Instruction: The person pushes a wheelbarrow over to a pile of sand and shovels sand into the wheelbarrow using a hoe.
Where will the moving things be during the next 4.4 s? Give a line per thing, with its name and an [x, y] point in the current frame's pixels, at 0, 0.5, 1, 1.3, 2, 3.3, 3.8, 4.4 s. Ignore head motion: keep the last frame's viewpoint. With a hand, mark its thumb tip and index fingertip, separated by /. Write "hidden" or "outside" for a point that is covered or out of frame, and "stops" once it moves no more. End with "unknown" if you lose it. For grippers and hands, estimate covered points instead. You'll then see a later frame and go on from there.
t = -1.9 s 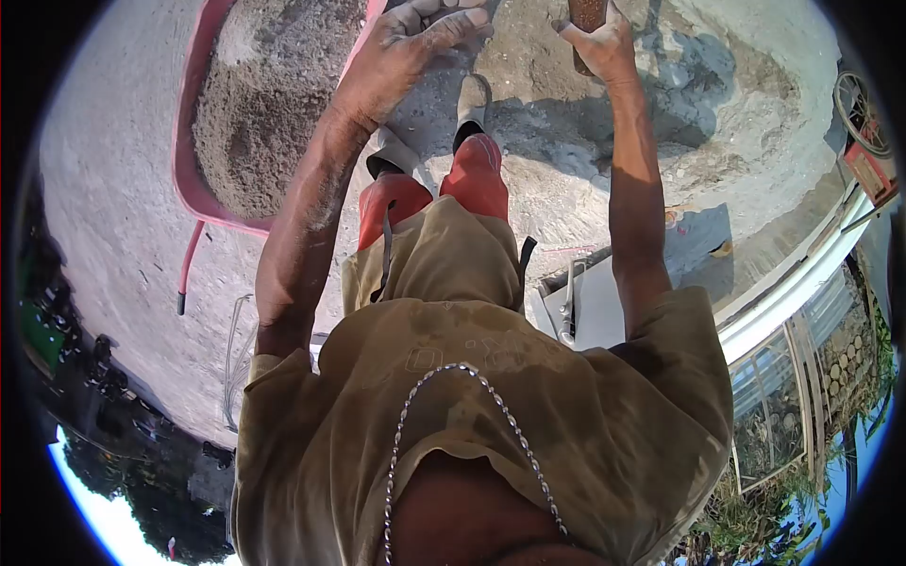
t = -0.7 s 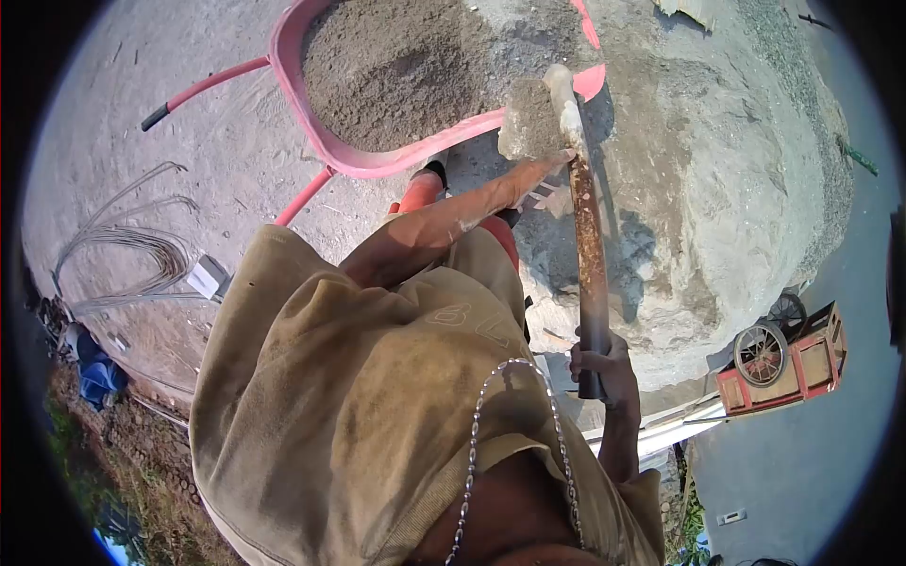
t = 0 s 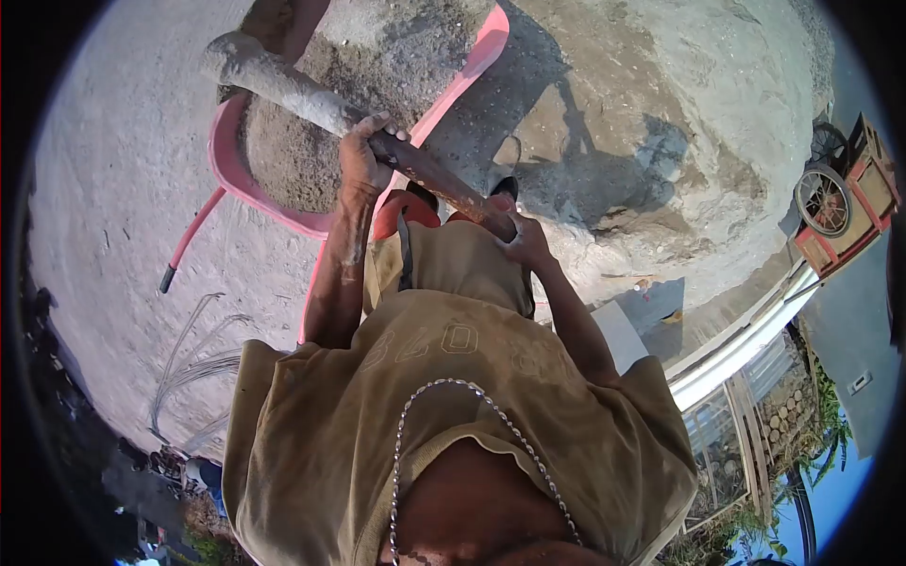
long-handled hoe: [340, 116] [690, 113] [639, 91] [621, 118] [568, 131] [705, 101] [587, 163] [572, 165]
left hand: [386, 115]/[388, 119] [721, 110]/[719, 106] [472, 226]/[462, 229] [406, 341]/[398, 341] [528, 167]/[541, 178] [737, 75]/[734, 74] [444, 187]/[434, 190] [466, 189]/[469, 191]
right hand: [497, 240]/[506, 215] [623, 196]/[633, 194] [624, 126]/[626, 131] [616, 150]/[621, 153] [650, 212]/[648, 209] [643, 169]/[659, 164] [579, 223]/[582, 221] [596, 217]/[596, 220]

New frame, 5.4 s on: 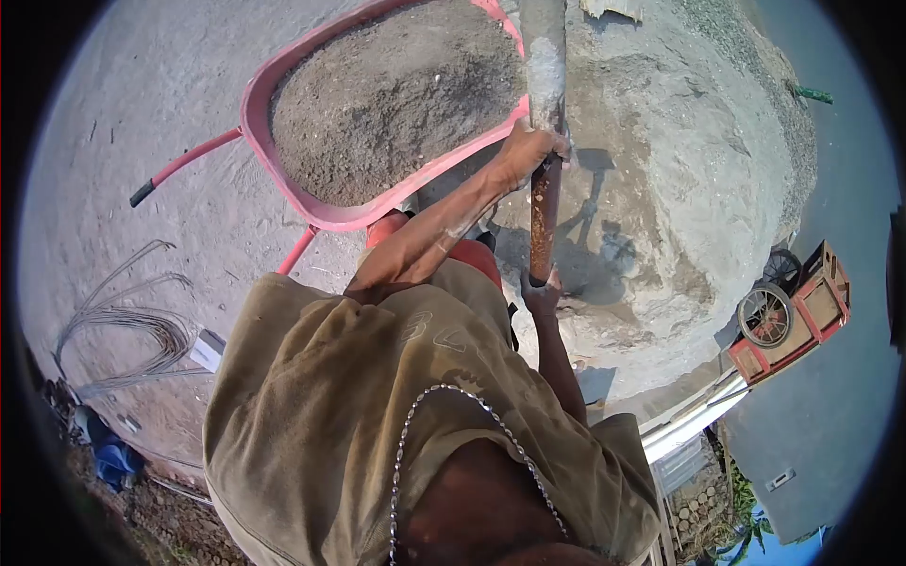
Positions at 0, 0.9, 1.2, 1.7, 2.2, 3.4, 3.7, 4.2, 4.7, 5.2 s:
long-handled hoe: [546, 134] [548, 305] [570, 281] [563, 255] [418, 164] [604, 153] [579, 154] [569, 206] [557, 252] [565, 237]
left hand: [564, 151]/[564, 150] [424, 250]/[412, 248] [406, 242]/[395, 238] [530, 231]/[526, 237] [431, 138]/[430, 146] [601, 175]/[594, 178] [579, 150]/[570, 141] [569, 229]/[553, 205] [559, 275]/[548, 269] [566, 215]/[565, 220]
right hand: [523, 271]/[548, 263] [522, 349]/[524, 350] [561, 315]/[566, 315] [572, 347]/[575, 342] [505, 327]/[516, 304] [582, 206]/[584, 207] [585, 158]/[581, 158] [567, 252]/[562, 251] [568, 286]/[565, 289] [587, 343]/[584, 340]

